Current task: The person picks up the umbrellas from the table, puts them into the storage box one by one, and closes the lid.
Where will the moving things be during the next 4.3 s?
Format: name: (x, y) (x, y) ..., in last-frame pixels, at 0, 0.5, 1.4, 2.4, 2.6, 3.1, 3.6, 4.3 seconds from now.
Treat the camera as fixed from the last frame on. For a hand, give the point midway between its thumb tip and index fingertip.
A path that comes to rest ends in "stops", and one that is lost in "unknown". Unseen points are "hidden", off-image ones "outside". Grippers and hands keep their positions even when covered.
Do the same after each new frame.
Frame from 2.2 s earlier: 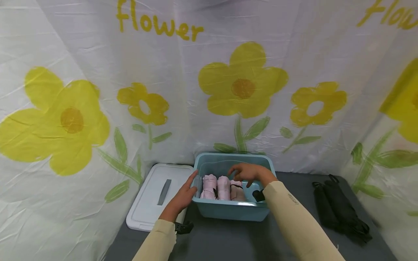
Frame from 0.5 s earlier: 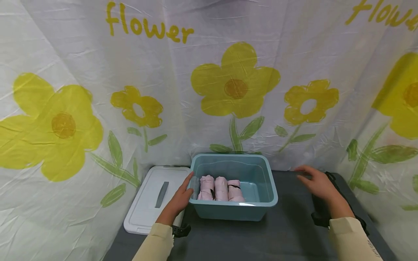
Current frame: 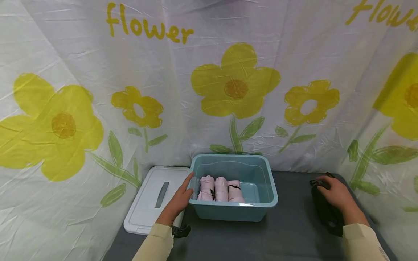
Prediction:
slim black folded umbrella: (335, 201) (335, 202) (333, 201) (314, 186) (309, 182) (297, 176) (283, 172) (259, 175)
right hand: (312, 182) (324, 192) (318, 197) (300, 183) (296, 180) (285, 174) (273, 171) (250, 176)

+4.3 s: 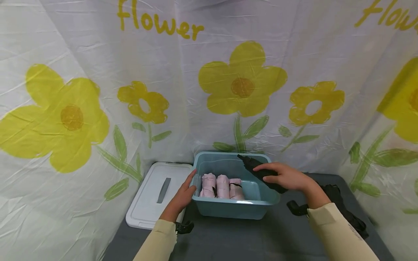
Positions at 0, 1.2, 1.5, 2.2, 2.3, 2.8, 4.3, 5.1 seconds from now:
slim black folded umbrella: (264, 173) (257, 182) (255, 184) (252, 191) stops
right hand: (254, 174) (240, 178) (239, 179) (240, 184) (240, 183) (240, 176) (276, 171) (297, 187)

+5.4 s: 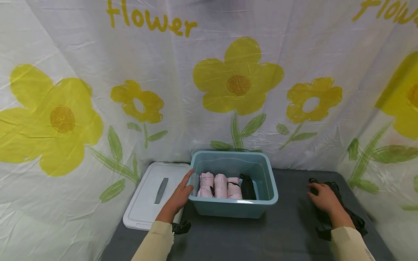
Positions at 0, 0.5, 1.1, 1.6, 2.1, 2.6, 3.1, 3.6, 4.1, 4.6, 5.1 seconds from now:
slim black folded umbrella: (320, 200) (320, 200) (320, 200) (312, 199) (313, 200) (312, 202) (308, 196) (300, 190) (293, 183) (283, 176) (270, 172)
right hand: (302, 189) (309, 195) (308, 201) (302, 202) (302, 203) (301, 204) (297, 199) (291, 190) (286, 184) (276, 178) (263, 176)

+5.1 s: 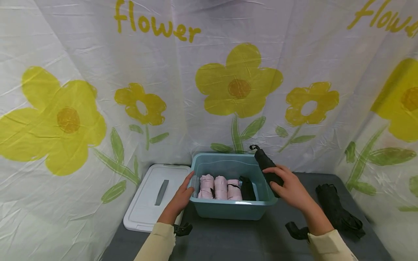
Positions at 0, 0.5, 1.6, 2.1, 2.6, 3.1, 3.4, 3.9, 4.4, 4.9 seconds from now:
slim black folded umbrella: (270, 173) (256, 171) (244, 181) (243, 186) (233, 188) stops
right hand: (264, 177) (250, 175) (239, 184) (239, 186) (238, 180) (239, 183) (241, 182) (250, 179) (263, 176) (277, 177)

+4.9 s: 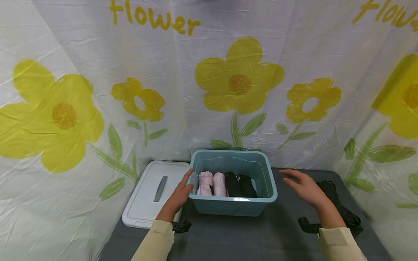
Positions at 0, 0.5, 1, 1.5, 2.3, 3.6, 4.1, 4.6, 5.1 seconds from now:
bulky black folded umbrella: (336, 207) (336, 207) (336, 207) (336, 207) (336, 206) (333, 211) (319, 206) (307, 197) (299, 189)
right hand: (276, 174) (289, 182) (300, 189) (308, 189) (315, 199) (315, 209) (305, 201) (295, 193) (288, 184)

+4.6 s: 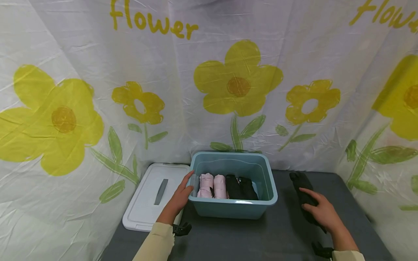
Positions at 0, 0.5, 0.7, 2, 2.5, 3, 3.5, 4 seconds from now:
bulky black folded umbrella: (308, 199) (299, 191) (296, 188) (258, 169) (241, 172) (231, 179) (232, 183) (224, 183)
right hand: (296, 195) (288, 186) (286, 183) (250, 172) (234, 175) (225, 179) stops

